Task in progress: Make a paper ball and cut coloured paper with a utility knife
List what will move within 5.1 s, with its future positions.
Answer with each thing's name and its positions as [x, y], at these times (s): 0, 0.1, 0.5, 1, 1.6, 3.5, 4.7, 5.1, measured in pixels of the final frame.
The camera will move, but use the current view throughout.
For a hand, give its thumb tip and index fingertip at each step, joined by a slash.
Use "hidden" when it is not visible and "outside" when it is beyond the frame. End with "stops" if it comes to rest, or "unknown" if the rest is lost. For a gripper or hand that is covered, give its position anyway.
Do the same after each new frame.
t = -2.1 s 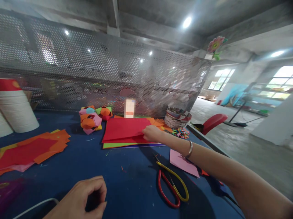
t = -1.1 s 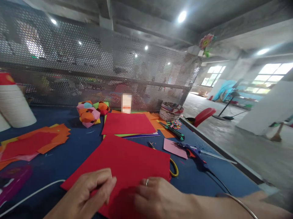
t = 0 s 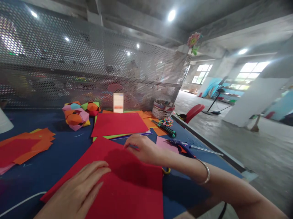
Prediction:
lime green paper sheet: [107, 137] [107, 137] [107, 137] [107, 137] [107, 137] [107, 137] [100, 135] [99, 136]
left hand: [100, 183]/[110, 169] [105, 181]/[111, 163] [114, 156]/[115, 149] [115, 155]/[117, 143] [115, 147]/[115, 145] [94, 127]/[93, 128] [95, 131]/[93, 127] [96, 133]/[93, 127]
right hand: [128, 148]/[124, 150] [128, 139]/[127, 136] [124, 137]/[123, 132] unknown

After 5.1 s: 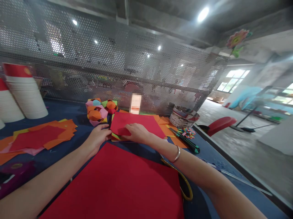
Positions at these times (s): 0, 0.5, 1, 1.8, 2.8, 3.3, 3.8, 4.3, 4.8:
lime green paper sheet: [116, 136] [117, 131] [117, 131] [119, 130] [114, 164] [116, 176] [122, 202] stops
left hand: [113, 131]/[110, 125] [114, 135]/[112, 126] [117, 135]/[113, 127] [119, 130]/[123, 133] [94, 188]/[95, 172] unknown
right hand: [123, 135]/[125, 130] [121, 134]/[120, 127] [120, 134]/[121, 130] [123, 134]/[123, 131] [133, 134]/[133, 128] [130, 136]/[129, 129] [127, 138]/[126, 132] stops

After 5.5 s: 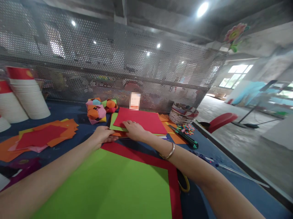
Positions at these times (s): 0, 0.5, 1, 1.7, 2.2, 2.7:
orange paper sheet: [119, 134] [122, 136] [113, 154] [101, 170] [102, 184] [95, 197]
orange paper sheet: hidden [122, 134] [114, 151] [104, 154] [100, 164] [103, 162]
left hand: [118, 127]/[117, 129] [119, 141]/[115, 141] [84, 171]/[77, 177] [67, 177]/[61, 199] [64, 186]/[54, 211] [62, 188]/[56, 212]
right hand: [123, 133]/[123, 127] [128, 131]/[129, 126] [128, 132]/[129, 127] [87, 206]/[86, 164] [107, 186]/[97, 168] [87, 216]/[88, 177]

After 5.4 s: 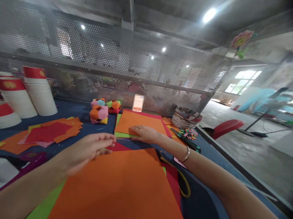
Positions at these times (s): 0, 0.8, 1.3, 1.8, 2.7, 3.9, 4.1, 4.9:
orange paper sheet: [140, 123] [147, 121] stops
left hand: [114, 143]/[114, 141] [117, 131]/[114, 127] [117, 129]/[117, 123] unknown
right hand: [132, 139]/[129, 132] [133, 133]/[131, 128] [132, 135]/[131, 130] [132, 132]/[131, 128] [132, 134]/[131, 128] [133, 132]/[132, 129] [133, 133]/[132, 128] [134, 129]/[134, 126]

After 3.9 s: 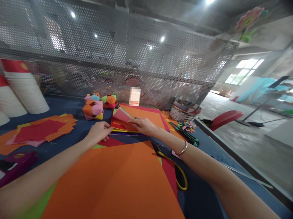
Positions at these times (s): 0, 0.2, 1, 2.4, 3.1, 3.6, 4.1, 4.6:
left hand: [114, 127]/[112, 127] [112, 133]/[112, 126] [121, 120]/[121, 122] [122, 119]/[122, 120] [125, 117]/[126, 118] stops
right hand: [130, 127]/[128, 124] [130, 128]/[128, 124] [131, 124]/[131, 121] [135, 120]/[134, 119] [134, 123]/[134, 122] [129, 124]/[129, 122] stops

